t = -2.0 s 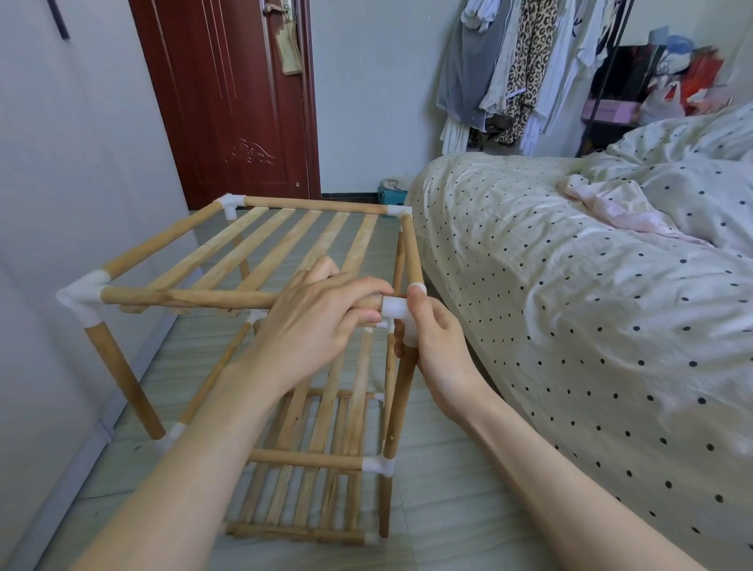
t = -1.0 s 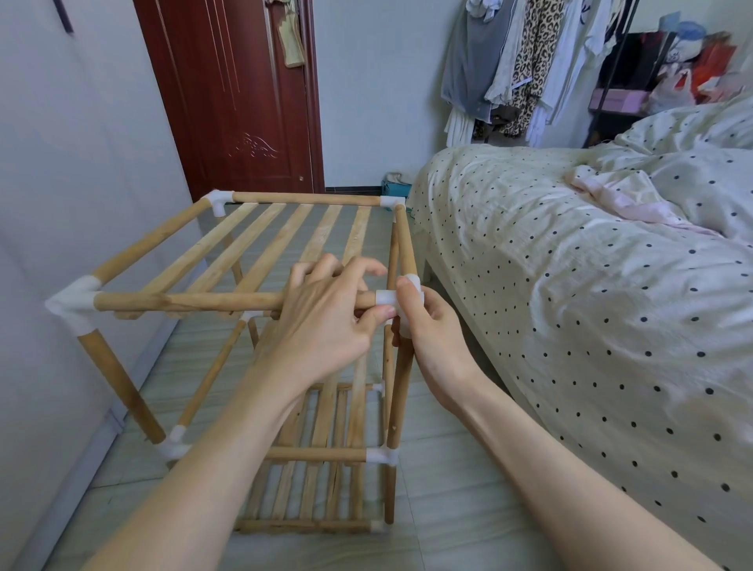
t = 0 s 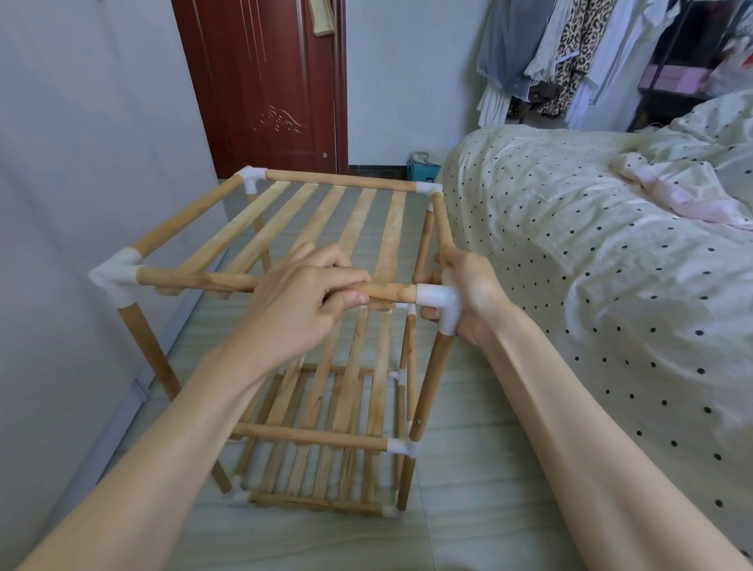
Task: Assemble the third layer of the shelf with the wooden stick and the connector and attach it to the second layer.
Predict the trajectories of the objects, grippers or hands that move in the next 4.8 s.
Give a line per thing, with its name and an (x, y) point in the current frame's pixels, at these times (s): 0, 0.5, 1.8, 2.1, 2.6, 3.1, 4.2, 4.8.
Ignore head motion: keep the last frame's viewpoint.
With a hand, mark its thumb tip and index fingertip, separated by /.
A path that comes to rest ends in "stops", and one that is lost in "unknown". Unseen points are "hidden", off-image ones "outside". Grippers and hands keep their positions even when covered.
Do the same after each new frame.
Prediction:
three-tier wooden shelf: (313, 320) (299, 327) (300, 349) (296, 350) (292, 353) (298, 354) (288, 356) (301, 353)
left hand: (366, 291)/(377, 282) (355, 300)/(364, 283) (367, 330)/(355, 321) (365, 331)/(351, 326) (365, 331)/(350, 328) (388, 325)/(365, 290) (454, 337)/(459, 281) (256, 278)/(298, 311)
right hand: (440, 251)/(426, 266) (429, 254)/(417, 260) (437, 270)/(419, 277) (439, 274)/(422, 279) (434, 269)/(419, 276) (501, 289)/(432, 307) (455, 244)/(415, 263) (398, 255)/(410, 304)

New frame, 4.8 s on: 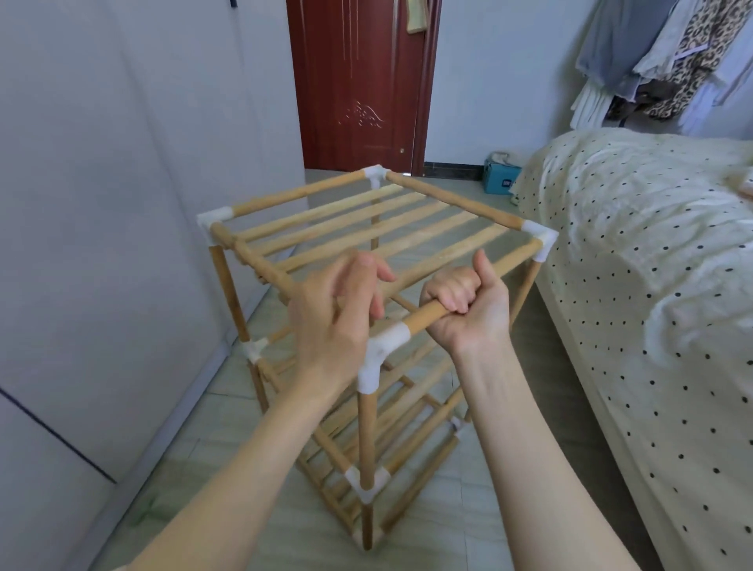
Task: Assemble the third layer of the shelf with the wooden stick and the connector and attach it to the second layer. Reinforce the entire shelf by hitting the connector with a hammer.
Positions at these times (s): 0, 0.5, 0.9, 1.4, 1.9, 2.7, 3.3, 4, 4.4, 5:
three-tier wooden shelf: (372, 330) (382, 324) (395, 325) (385, 310) stops
small teal hammer: (156, 511) (156, 511) (156, 511) (156, 511) (156, 511) (156, 511) (155, 502) (159, 427) outside (570, 248)
left hand: (363, 254)/(390, 286) (324, 231)/(362, 266) (312, 258)/(323, 256) (259, 223)/(277, 220) (270, 263)/(255, 232) (206, 437)/(209, 405) outside/(203, 541) (191, 421)/(211, 413) (219, 369)/(238, 370) (349, 297)/(378, 235)
right hand: (475, 251)/(482, 296) (456, 265)/(471, 303) (428, 252)/(423, 276) (411, 263)/(387, 268) (435, 257)/(425, 247) (272, 435)/(273, 430) (288, 544)/(283, 519) (251, 450)/(237, 483) (277, 359)/(256, 363) (569, 297)/(560, 267)

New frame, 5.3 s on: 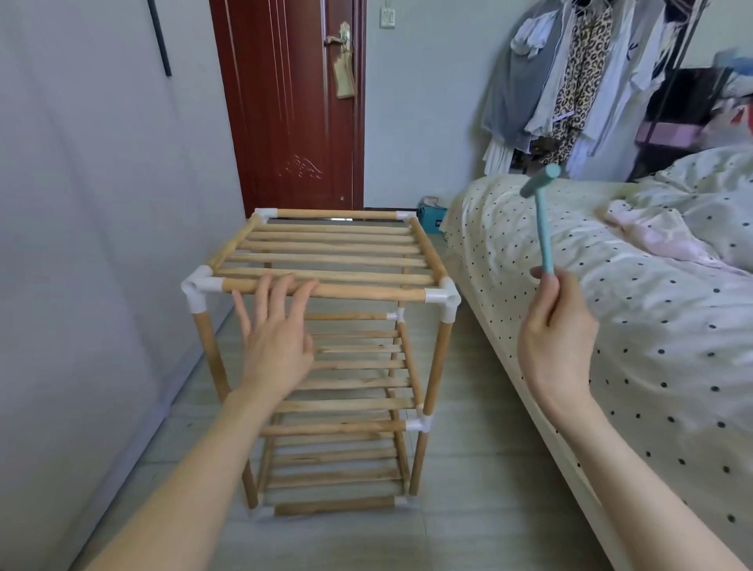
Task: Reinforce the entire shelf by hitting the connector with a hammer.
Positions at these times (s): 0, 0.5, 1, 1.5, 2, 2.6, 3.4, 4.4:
small teal hammer: (542, 221) (488, 274) (495, 272) (565, 233) (513, 261) (532, 240) (468, 319) (598, 348)
right hand: (549, 276)/(525, 279) (516, 309)/(506, 324) (511, 312)/(509, 329) (559, 293)/(541, 316) (531, 301)/(525, 324) (543, 297)/(526, 342) (497, 348)/(495, 380) (538, 353)/(533, 360)

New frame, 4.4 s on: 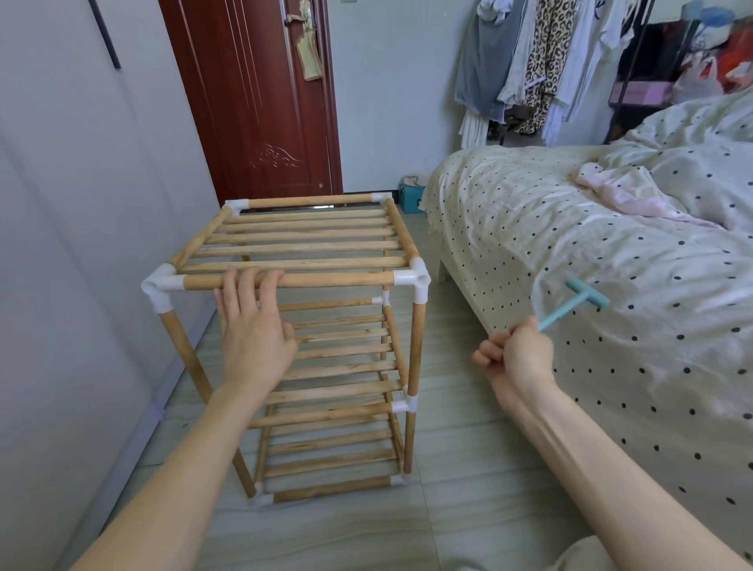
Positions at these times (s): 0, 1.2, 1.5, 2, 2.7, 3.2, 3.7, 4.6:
three-tier wooden shelf: (311, 338) (307, 338) (310, 340) (321, 346) (318, 349) (319, 344) (329, 336) (327, 337)
small teal hammer: (566, 308) (537, 299) (476, 283) (431, 239) (402, 228) (479, 250) (502, 226) (536, 204)
left hand: (274, 323)/(276, 275) (265, 325)/(272, 272) (225, 290)/(220, 267) (325, 293)/(307, 280) (266, 270)/(281, 274) (350, 296)/(327, 268) (340, 283)/(342, 247) (340, 281)/(341, 244)
right hand: (512, 320)/(505, 326) (496, 320)/(492, 335) (456, 305)/(437, 329) (407, 271)/(387, 286) (392, 269)/(368, 277) (471, 278)/(455, 294) (510, 275)/(486, 287) (511, 277)/(505, 302)

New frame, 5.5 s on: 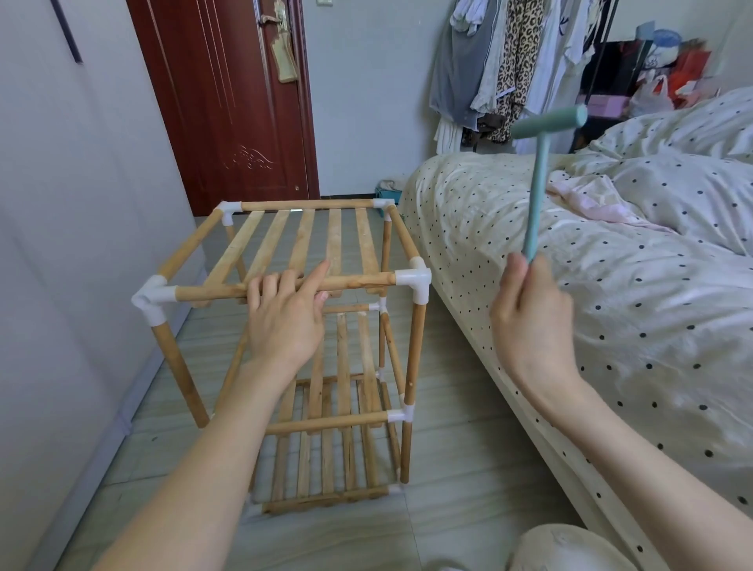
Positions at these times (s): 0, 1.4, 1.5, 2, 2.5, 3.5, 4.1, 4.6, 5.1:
three-tier wooden shelf: (304, 344) (303, 346) (304, 347) (307, 345) (303, 348) (300, 360) (304, 359) (302, 363) (295, 351)
small teal hammer: (539, 186) (460, 302) (554, 312) (475, 301) (514, 236) (525, 277) (452, 279) (434, 249) (379, 219)
left hand: (319, 287)/(320, 254) (319, 289)/(321, 256) (318, 290)/(320, 256) (316, 289)/(319, 263) (306, 290)/(301, 276) (340, 293)/(341, 257) (342, 291)/(346, 255) (344, 266)/(343, 242) (271, 277)/(285, 270)
right hand: (497, 262)/(496, 288) (470, 330)/(469, 348) (504, 326)/(501, 337) (464, 334)/(458, 354) (479, 296)/(470, 317) (466, 286)/(442, 293) (427, 302)/(412, 311) (411, 284)/(397, 279) (366, 251)/(354, 255)

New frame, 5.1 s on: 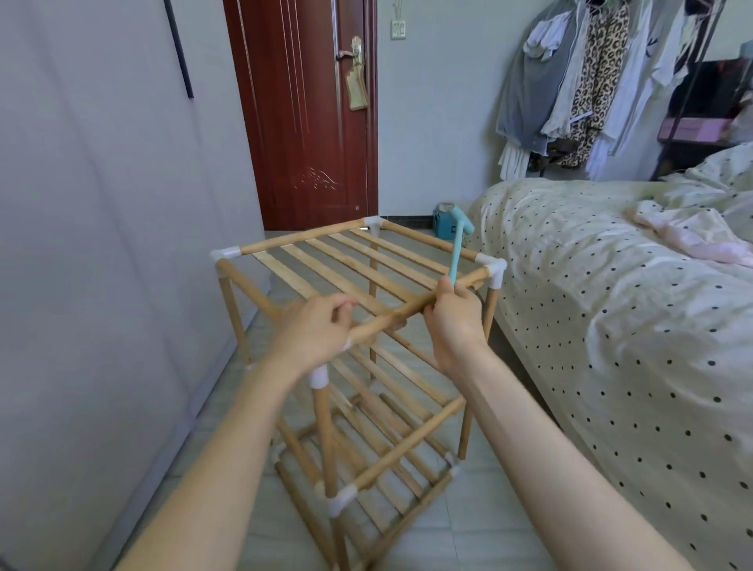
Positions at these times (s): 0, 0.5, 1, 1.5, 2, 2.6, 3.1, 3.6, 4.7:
three-tier wooden shelf: (362, 374) (346, 359) (345, 362) (347, 361) (345, 362) (343, 364) (343, 365) (344, 365) (353, 361)
small teal hammer: (456, 247) (464, 261) (505, 296) (543, 260) (497, 300) (520, 264) (525, 268) (517, 331) (484, 328)
left hand: (346, 299)/(358, 292) (365, 327)/(367, 309) (408, 317)/(412, 276) (400, 324)/(412, 277) (401, 329)/(413, 279) (399, 332)/(413, 279) (399, 333)/(411, 278) (389, 326)/(401, 277) (390, 332)/(403, 281)
right hand: (442, 279)/(426, 282) (459, 292)/(442, 292) (531, 330)/(513, 345) (550, 309)/(540, 337) (515, 325)/(525, 369) (543, 299)/(546, 350) (536, 317)/(543, 366) (510, 367)/(498, 393) (480, 360)/(476, 398)

